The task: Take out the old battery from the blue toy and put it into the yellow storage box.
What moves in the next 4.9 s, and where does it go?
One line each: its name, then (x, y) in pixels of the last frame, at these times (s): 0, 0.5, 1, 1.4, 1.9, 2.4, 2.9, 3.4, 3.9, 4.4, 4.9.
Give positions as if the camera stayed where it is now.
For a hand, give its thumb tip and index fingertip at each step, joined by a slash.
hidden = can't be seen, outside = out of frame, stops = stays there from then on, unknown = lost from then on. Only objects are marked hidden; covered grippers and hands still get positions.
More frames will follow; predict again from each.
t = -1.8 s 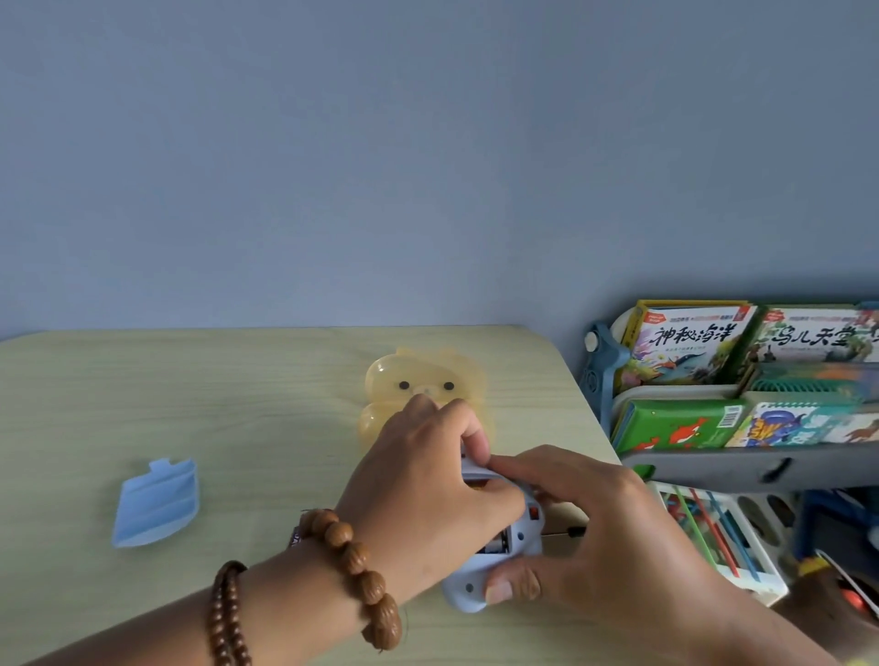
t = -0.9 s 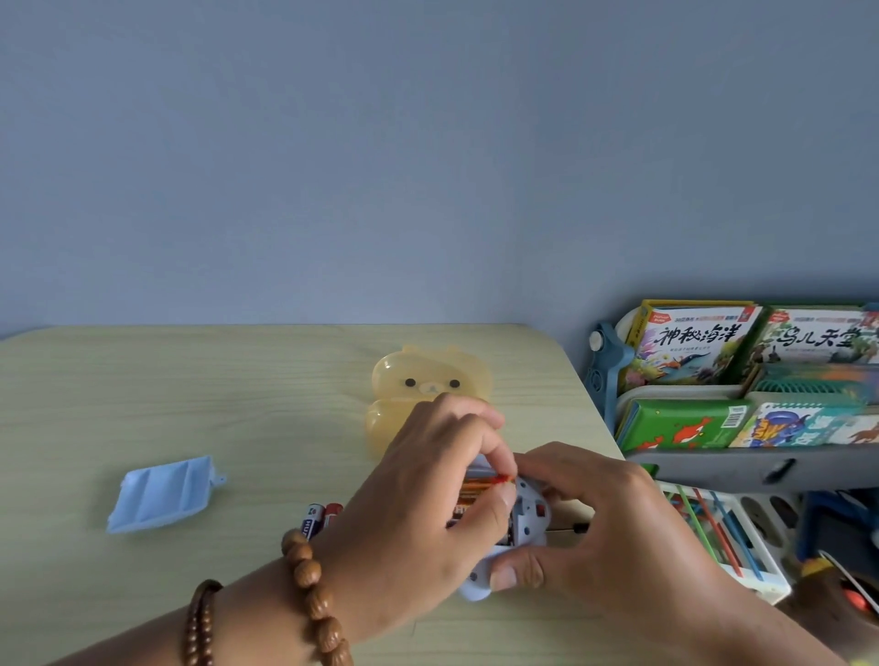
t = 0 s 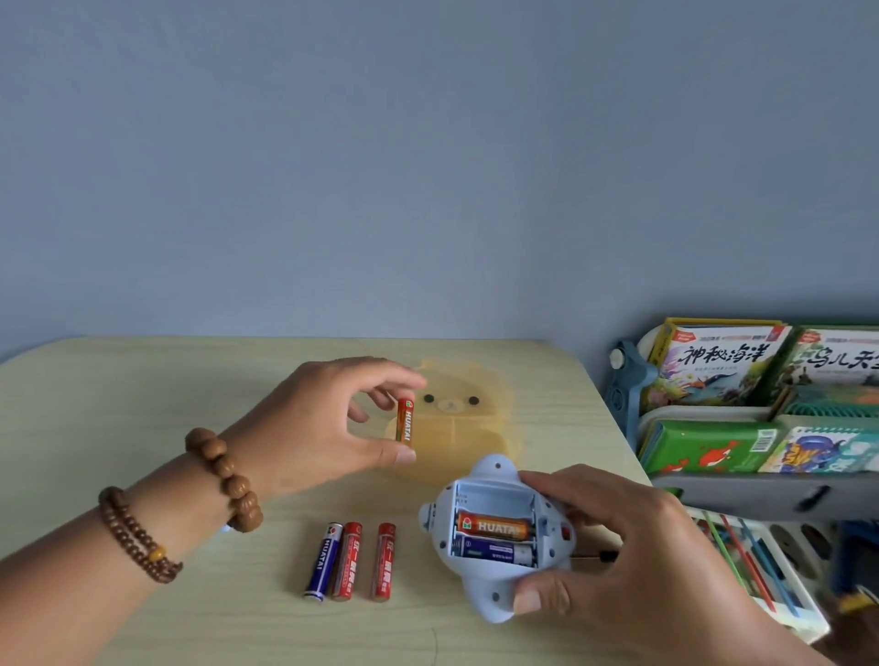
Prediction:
light blue plastic toy: (496, 536) (495, 534) (495, 533) (497, 541) (496, 548) (497, 545) (504, 554) (500, 552) (501, 549) (502, 548) (505, 556)
orange AA battery: (405, 422) (405, 441) stops
orange AA battery: (493, 526) (492, 525) (492, 526) (490, 536) (497, 540) (503, 544) (510, 556) (506, 551) (494, 545) (539, 431) (431, 419)
dark blue AA battery: (494, 551) (494, 550) (493, 551) (496, 558) hidden hidden hidden hidden hidden (503, 567) (505, 578)
left hand: (413, 457)/(428, 382) (414, 470)/(424, 434) (419, 472)/(433, 413) (483, 619)/(489, 472) (489, 637)/(492, 498) (488, 629)/(488, 502) (495, 639)/(495, 503) (485, 615)/(491, 501) (485, 619)/(483, 491) (485, 619)/(482, 492) (491, 625)/(489, 494)
right hand: (515, 621)/(506, 482) (513, 623)/(501, 485) (513, 626)/(502, 485) (510, 598)/(501, 489) (460, 532)/(457, 445) (457, 527)/(461, 462) (468, 558)/(494, 476) (479, 552)/(497, 487) (469, 563)/(467, 539) (514, 473)/(525, 398) (424, 455)/(421, 395)

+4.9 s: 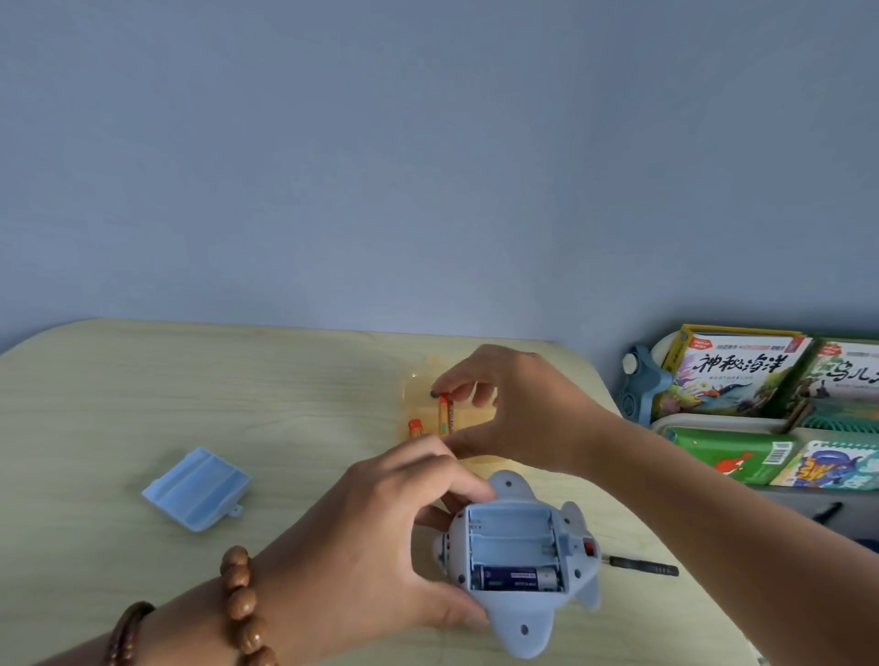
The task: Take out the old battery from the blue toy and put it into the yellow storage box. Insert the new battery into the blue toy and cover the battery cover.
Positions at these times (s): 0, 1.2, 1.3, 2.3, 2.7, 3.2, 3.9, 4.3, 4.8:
light blue plastic toy: (516, 556) (515, 563) (513, 562) (535, 556) (530, 553) (522, 559) (511, 551) stops
orange AA battery: (445, 415) (434, 439) stops
dark blue AA battery: (516, 578) (515, 589) (537, 591) (520, 579) (514, 574) (477, 498) (440, 422) (449, 436) (449, 450)
left hand: (501, 624)/(502, 492) (513, 626)/(507, 498) (545, 582)/(515, 493) (561, 549)/(526, 530) (558, 552)/(534, 526) (547, 507)/(527, 516) (455, 451)/(462, 395) (467, 461)/(470, 405) (404, 495)/(412, 417)
right hand: (436, 451)/(434, 390) outside/(505, 503) outside/(504, 505) (524, 665)/(496, 511) outside/(501, 498) outside/(500, 495) (525, 665)/(499, 493) (521, 663)/(500, 492) outside/(501, 501)

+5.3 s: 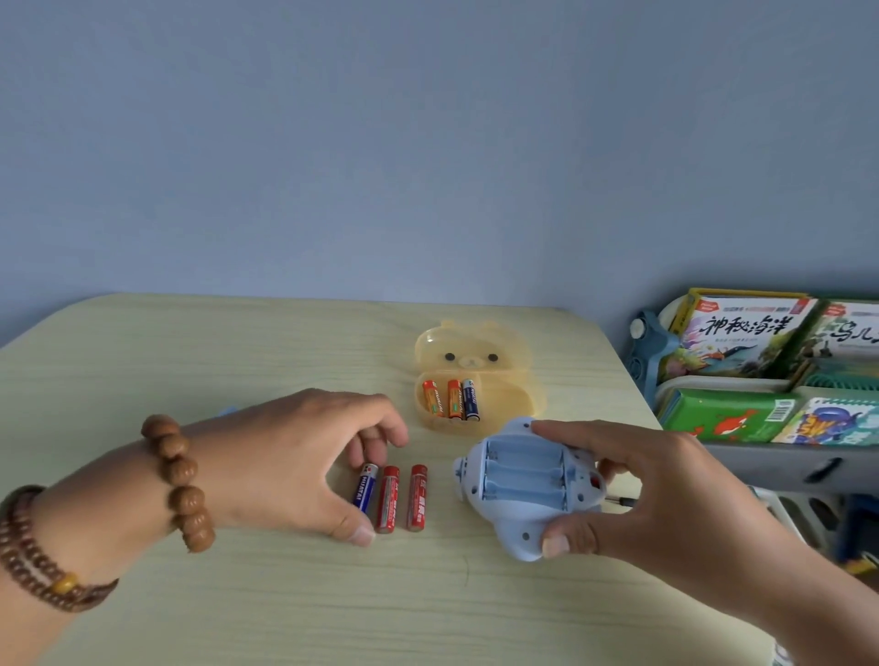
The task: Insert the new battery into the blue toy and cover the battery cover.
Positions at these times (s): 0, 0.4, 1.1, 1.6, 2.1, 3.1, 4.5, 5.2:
dark blue AA battery: (364, 490) (443, 402) (522, 438) (527, 444) (535, 447) (529, 453) (541, 450) (545, 447)
red AA battery: (387, 499) (387, 499) (387, 499) hidden hidden hidden (511, 450) (543, 466)
left hand: (377, 538)/(409, 446) (466, 424)/(466, 399) (533, 455)/(551, 425) (537, 449)/(555, 437) (553, 566)/(550, 414) (553, 558)/(547, 424) (516, 468)/(525, 453) (551, 479)/(529, 457)
right hand: (549, 585)/(521, 437) (549, 584)/(518, 434) (537, 563)/(518, 467) (540, 568)/(528, 454) (549, 560)/(541, 444) (540, 560)/(538, 416) (554, 569)/(540, 432) (559, 567)/(537, 431)

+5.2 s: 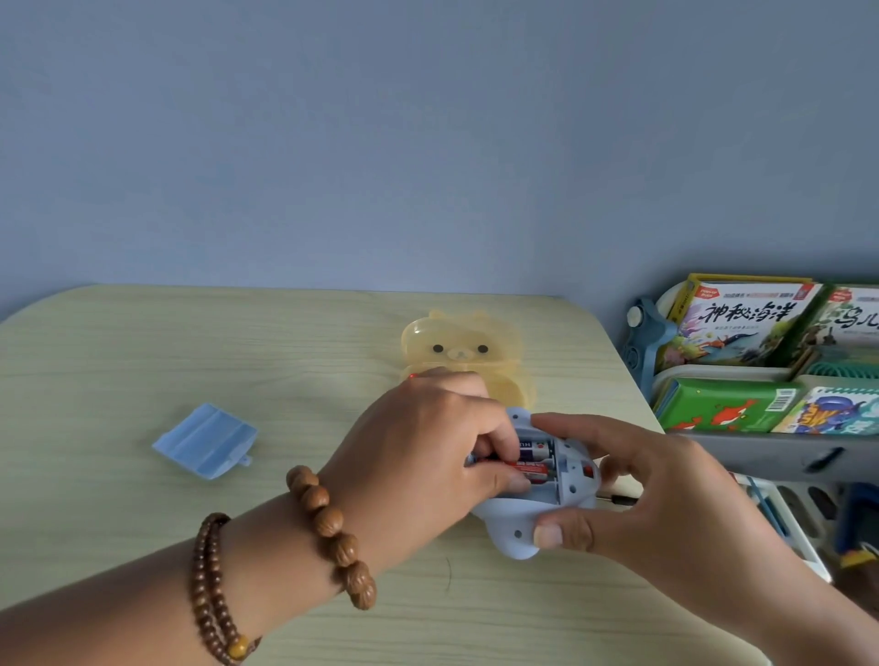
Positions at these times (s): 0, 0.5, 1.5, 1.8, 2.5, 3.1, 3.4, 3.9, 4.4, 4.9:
dark blue AA battery: (527, 449) (514, 452) (515, 453) (517, 454) (501, 454) (534, 451) (519, 456) (511, 457) stops
red AA battery: (523, 471) (513, 476) (517, 475) (518, 476) (498, 473) (539, 473) (520, 477) (512, 481) stops
red AA battery: (395, 520) (395, 520) (395, 520) (390, 480) (537, 478) (543, 504) (533, 503) (519, 513) stops
left hand: (538, 479)/(515, 456) (501, 458)/(478, 424) (439, 522)/(425, 398) (392, 487)/(402, 465) (527, 485)/(537, 458) (523, 478)/(531, 479) (544, 571)/(532, 412) (535, 578)/(522, 426) (523, 567)/(511, 419) (350, 398)/(306, 349)
right hand: (542, 576)/(523, 429) (544, 579)/(522, 432) (545, 570)/(528, 436) (544, 568)/(526, 436) (537, 561)/(521, 431) (543, 558)/(529, 428) (546, 531)/(533, 431) (540, 497)/(530, 434) (529, 553)/(513, 439) (539, 583)/(516, 438)

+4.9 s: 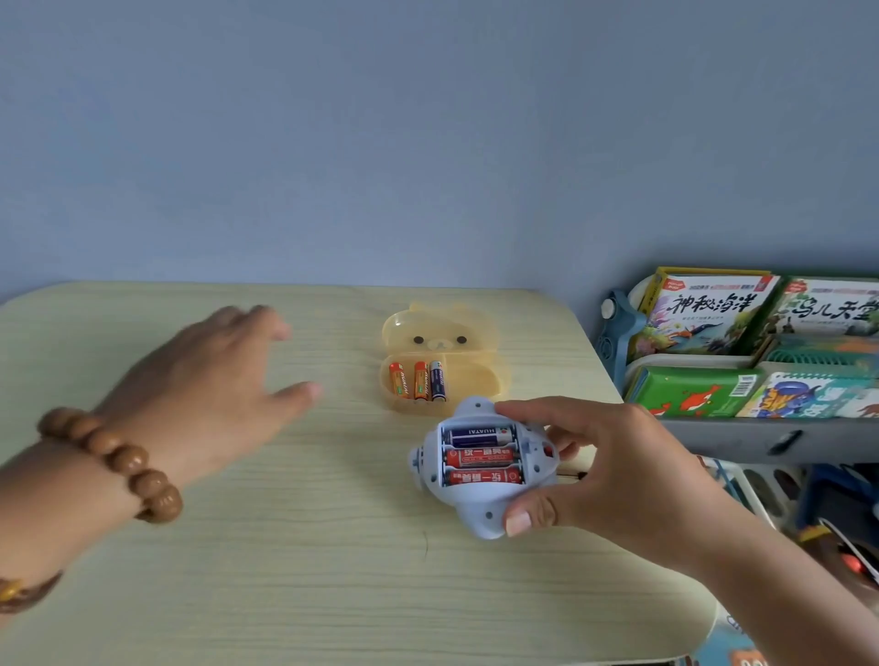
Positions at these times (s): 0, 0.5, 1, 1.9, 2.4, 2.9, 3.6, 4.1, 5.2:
light blue battery cover: (203, 414) (214, 404) (339, 388) (408, 380) (433, 375) (460, 377) (470, 402) (472, 424) (463, 432)
left hand: (332, 384)/(290, 340) (262, 431)/(249, 382) (366, 442)/(388, 368) (451, 349)/(446, 359) (489, 387)/(451, 349) (512, 419)/(517, 336) (511, 448)/(502, 365) (509, 488)/(499, 393) (500, 482)/(492, 403)
right hand: (507, 548)/(487, 417) (501, 544)/(485, 415) (498, 541)/(486, 418) (494, 537)/(480, 420) (493, 534)/(481, 414) (488, 527)/(472, 419) (481, 515)/(480, 437) (482, 521)/(478, 431) (513, 411)/(479, 400)

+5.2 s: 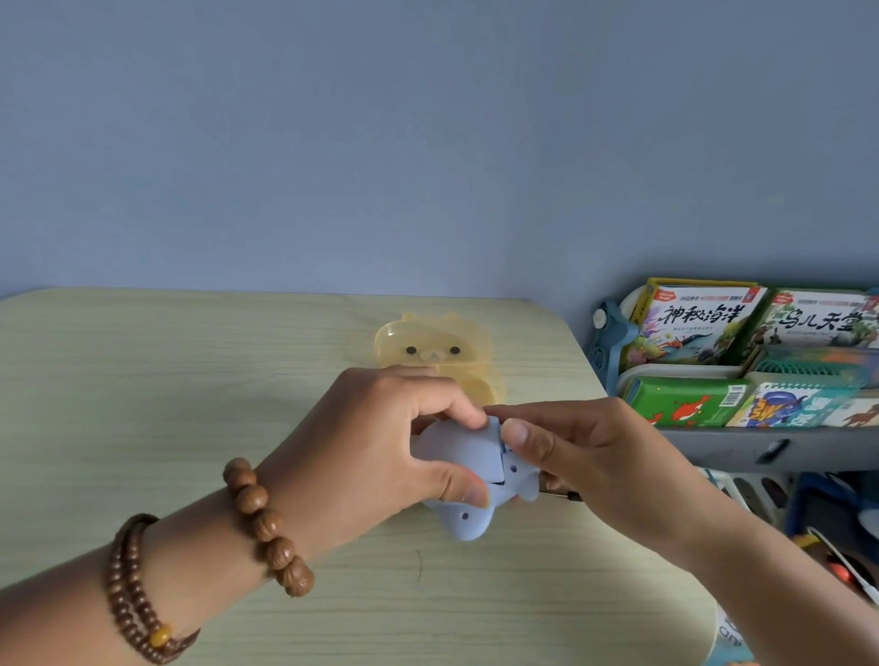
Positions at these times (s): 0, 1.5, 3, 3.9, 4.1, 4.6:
light blue battery cover: (463, 453) (467, 476) (475, 476) (475, 476) (475, 477) (462, 471)
small black screwdriver: (573, 496) (611, 418) (556, 415) (567, 419) (562, 417) (549, 410)
left hand: (498, 501)/(489, 417) (497, 509)/(492, 443) (505, 514)/(506, 431) (502, 507)/(505, 443) (501, 509)/(504, 444) (490, 508)/(491, 434)
right hand: (510, 426)/(475, 414) (622, 426)/(610, 421) (521, 420)/(545, 409) (529, 431)/(548, 409) (517, 420)/(565, 415) (508, 414)/(531, 404)

